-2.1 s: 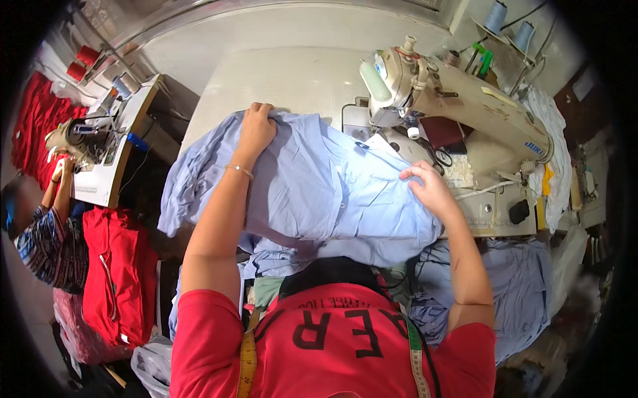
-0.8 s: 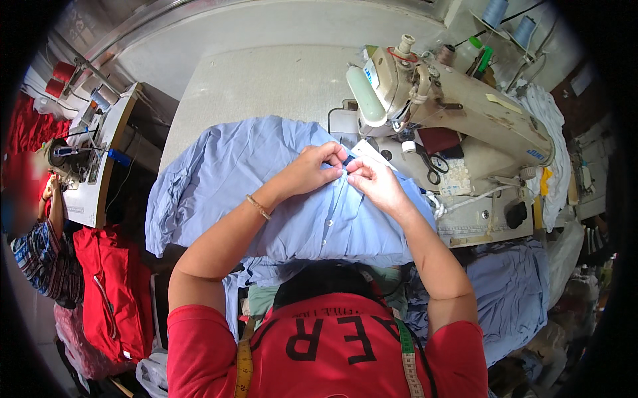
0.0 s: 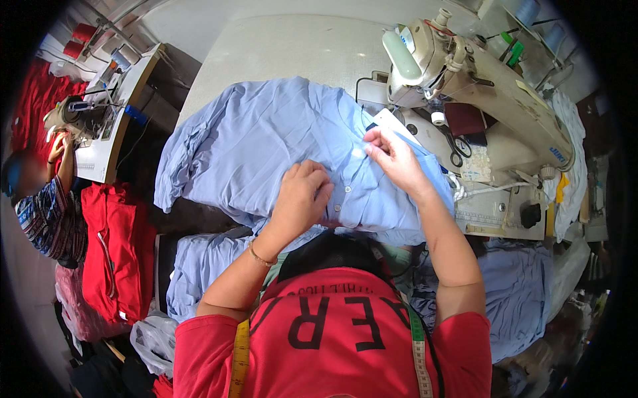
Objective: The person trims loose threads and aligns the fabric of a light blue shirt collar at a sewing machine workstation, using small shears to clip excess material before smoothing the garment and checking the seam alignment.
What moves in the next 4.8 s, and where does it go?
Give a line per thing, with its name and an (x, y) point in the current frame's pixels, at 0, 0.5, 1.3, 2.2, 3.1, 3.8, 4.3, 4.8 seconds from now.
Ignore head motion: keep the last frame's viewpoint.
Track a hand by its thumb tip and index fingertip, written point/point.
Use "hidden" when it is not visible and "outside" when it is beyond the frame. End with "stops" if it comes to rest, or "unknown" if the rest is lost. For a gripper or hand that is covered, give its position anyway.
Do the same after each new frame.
light blue button-up shirt: (284, 154) (275, 157) (285, 144) (282, 135) (271, 137) (270, 136) stops
small black thread snips: hidden hidden (427, 162) (430, 159) (379, 166) (376, 166) (386, 170) (373, 170)
left hand: (328, 184)/(324, 178) (335, 192)/(325, 180) (317, 90)/(327, 73) (352, 157)/(357, 159) (353, 163)/(353, 175) (353, 163)/(350, 176) (352, 164)/(348, 175) (350, 161)/(344, 169)
right hand: (366, 152)/(366, 144) (345, 176)/(349, 166) (372, 155)/(371, 126) (437, 173)/(433, 154) (379, 176)/(381, 160) (378, 175)/(378, 161) (369, 176)/(367, 165) (370, 175)/(370, 163)

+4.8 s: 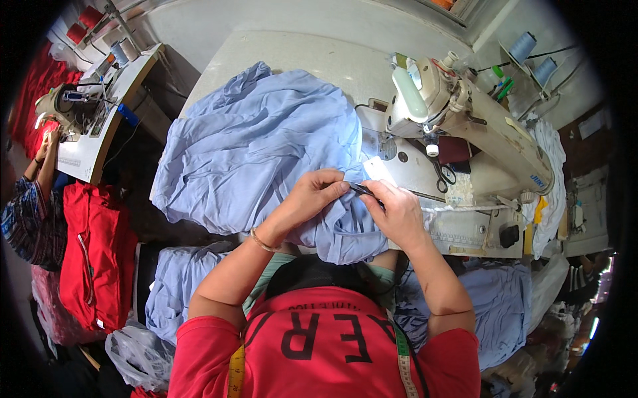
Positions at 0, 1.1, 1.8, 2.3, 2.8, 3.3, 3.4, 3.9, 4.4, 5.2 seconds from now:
small black thread snips: (370, 194) (381, 186) (369, 201) (370, 202) (360, 197) (359, 195) (358, 195) (362, 196) (364, 198) (356, 196)
left hand: (348, 184)/(340, 192) (346, 197)/(356, 183) (348, 196)/(354, 184) (346, 195)/(350, 184) stops
right hand: (366, 199)/(367, 187) (371, 191)/(371, 174) (366, 207)/(369, 194) (358, 204)/(363, 192) stops

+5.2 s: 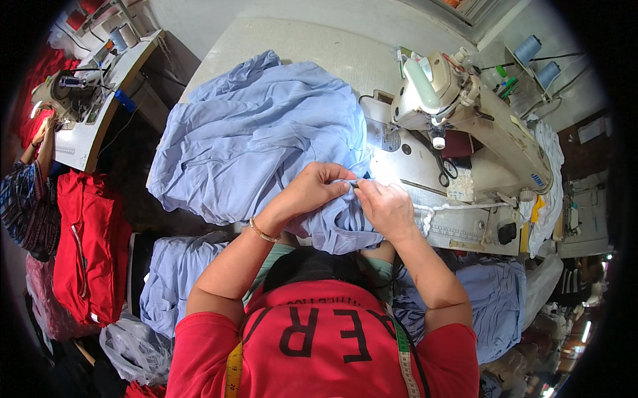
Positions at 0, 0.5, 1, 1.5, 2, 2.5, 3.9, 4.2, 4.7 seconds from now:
small black thread snips: (359, 187) (369, 188) (364, 188) (361, 185) (370, 167) (368, 184) (360, 183) (370, 173) (384, 175)
left hand: (348, 188)/(354, 182) (347, 190)/(356, 180) (347, 189)/(356, 177) (346, 188)/(354, 178) (347, 183)/(347, 166) (339, 172)/(335, 155) (342, 175)/(338, 158) (344, 177)/(340, 157) (345, 179)/(339, 153)
right hand: (357, 192)/(362, 187) (362, 189)/(366, 183) (361, 193)/(369, 187) (360, 189)/(365, 181) (354, 173)/(358, 145) (364, 188)/(365, 174) (359, 190)/(360, 176) (357, 176)/(361, 149) (368, 178)/(369, 156)

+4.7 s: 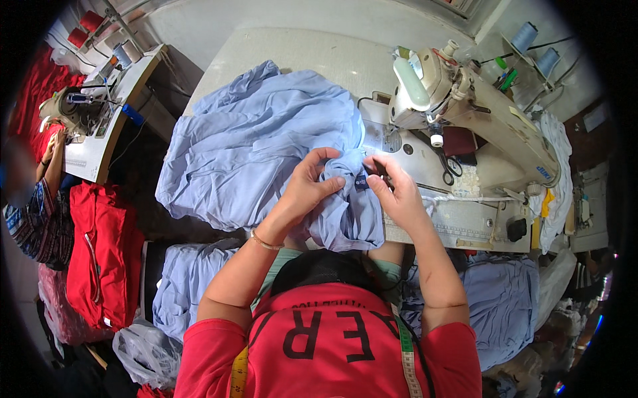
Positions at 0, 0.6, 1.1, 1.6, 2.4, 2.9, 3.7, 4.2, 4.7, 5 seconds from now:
small black thread snips: (384, 176) (364, 190) (371, 193) (362, 192) (351, 184) (360, 165) (362, 186) (365, 187) (364, 184) (359, 182)
left hand: (345, 182)/(339, 157) (345, 179)/(338, 157) (345, 178)/(338, 158) (342, 178)/(338, 160) (338, 175)/(335, 158) (346, 187)/(337, 152) (331, 174)/(324, 147) (338, 176)/(326, 145) stops
right hand: (368, 180)/(368, 158) (364, 197)/(366, 185) (358, 195)/(359, 183) (350, 193)/(354, 184) (349, 189)/(355, 182) (345, 169)/(347, 145) (359, 192)/(361, 181) (353, 189)/(357, 179) (357, 188)/(360, 176) (359, 190)/(363, 179)

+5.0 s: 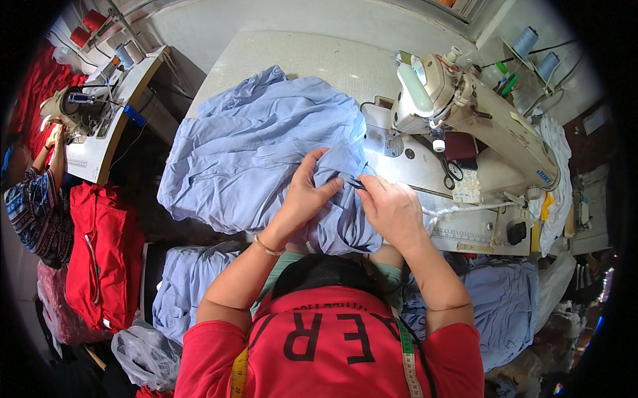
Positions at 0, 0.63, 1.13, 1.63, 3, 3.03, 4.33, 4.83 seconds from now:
small black thread snips: (362, 186) (366, 189) (354, 187) (382, 179) (383, 187) (384, 187) (395, 188) (402, 197)
left hand: (341, 181)/(329, 152) (341, 183)/(331, 153) (342, 183)/(334, 154) (343, 188)/(336, 154) (338, 170)/(359, 157) (338, 169)/(358, 157) (366, 195)/(364, 196) (371, 190)/(373, 193)
right hand: (362, 194)/(365, 183) (359, 193)/(361, 182) (356, 193)/(359, 186) (362, 186)/(366, 171) (361, 191)/(373, 179) (363, 190)/(372, 178) (377, 188)/(373, 184) (400, 182)/(398, 182)

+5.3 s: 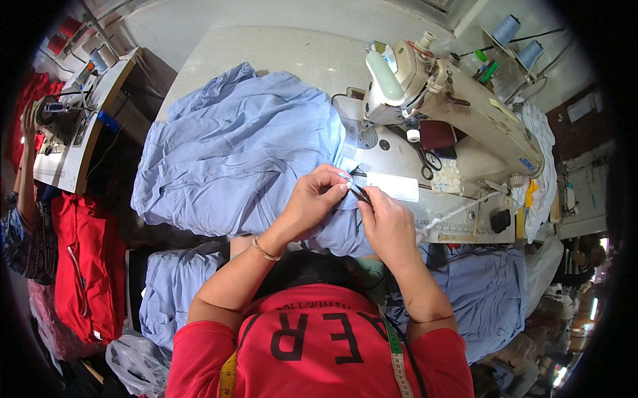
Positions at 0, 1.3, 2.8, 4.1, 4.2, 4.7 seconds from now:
small black thread snips: (364, 197) (352, 186) (386, 192) (379, 210) (379, 212) (377, 185)
left hand: (344, 187)/(348, 189) (343, 187)/(341, 191) (336, 189)/(339, 191) (351, 195)/(348, 203) (350, 193)/(348, 201) (347, 180)/(343, 184)
right hand: (362, 205)/(369, 196) (353, 195)/(358, 187) (364, 186)/(367, 179) (366, 201)/(374, 187) (358, 209)/(368, 194) (365, 186)/(364, 174)

